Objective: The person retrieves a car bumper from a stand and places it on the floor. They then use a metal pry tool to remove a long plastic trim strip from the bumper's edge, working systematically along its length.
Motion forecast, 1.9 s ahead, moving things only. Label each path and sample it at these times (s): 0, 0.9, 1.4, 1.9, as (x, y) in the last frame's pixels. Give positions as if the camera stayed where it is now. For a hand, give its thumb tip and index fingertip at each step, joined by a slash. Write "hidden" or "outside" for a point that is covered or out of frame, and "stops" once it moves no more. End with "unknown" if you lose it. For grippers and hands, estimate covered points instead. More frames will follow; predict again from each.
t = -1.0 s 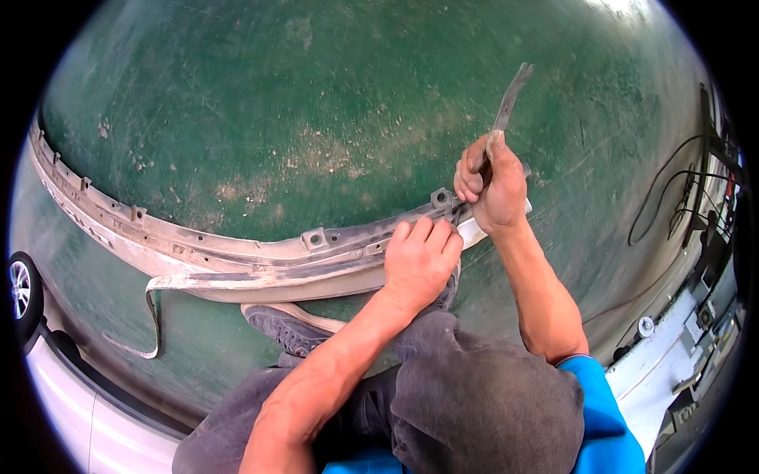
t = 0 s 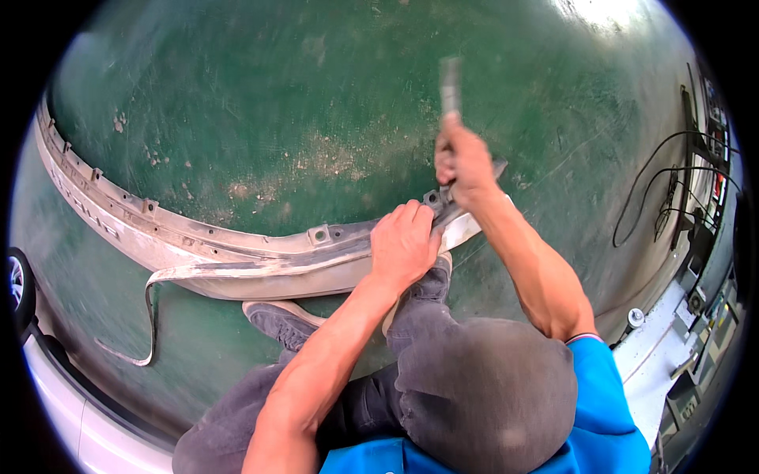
long gray plastic trim strip: (275, 267) (374, 123) outside hidden
flat metal pry tool: (451, 114) (419, 149) hidden hidden
left hand: (437, 229)/(426, 218) (345, 145)/(344, 97) (124, 348)/(176, 354) unknown
right hand: (461, 109)/(453, 142) (439, 35)/(414, 38) unknown

